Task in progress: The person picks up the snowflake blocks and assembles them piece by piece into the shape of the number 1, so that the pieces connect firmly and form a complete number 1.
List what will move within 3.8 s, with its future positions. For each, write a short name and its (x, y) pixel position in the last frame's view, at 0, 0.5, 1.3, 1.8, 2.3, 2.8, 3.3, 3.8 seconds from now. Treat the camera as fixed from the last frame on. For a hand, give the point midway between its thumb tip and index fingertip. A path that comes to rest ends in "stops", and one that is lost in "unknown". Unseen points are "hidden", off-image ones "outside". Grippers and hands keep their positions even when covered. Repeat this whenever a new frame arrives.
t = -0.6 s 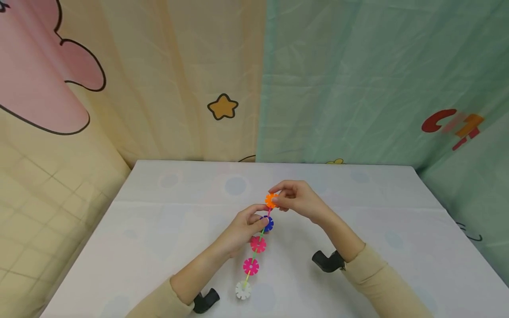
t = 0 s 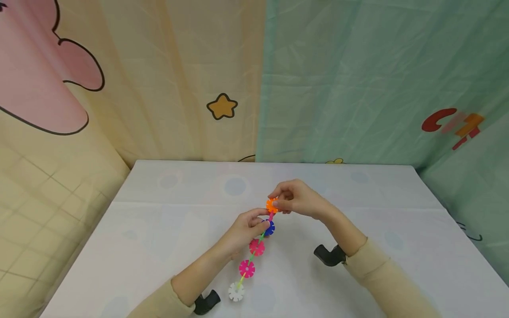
orange snowflake block: (273, 205) (269, 203) (265, 197) (263, 191) (259, 184) (253, 177) (258, 171) (257, 174)
multicolored snowflake block chain: (257, 247) (255, 245) (259, 240) (259, 234) (259, 224) (257, 214) (260, 203) (258, 202)
left hand: (270, 219) (266, 216) (264, 207) (261, 203) (257, 194) (253, 187) (255, 181) (251, 182)
right hand: (270, 204) (267, 203) (264, 196) (271, 197) (264, 223) (261, 225) (262, 213) (261, 209)

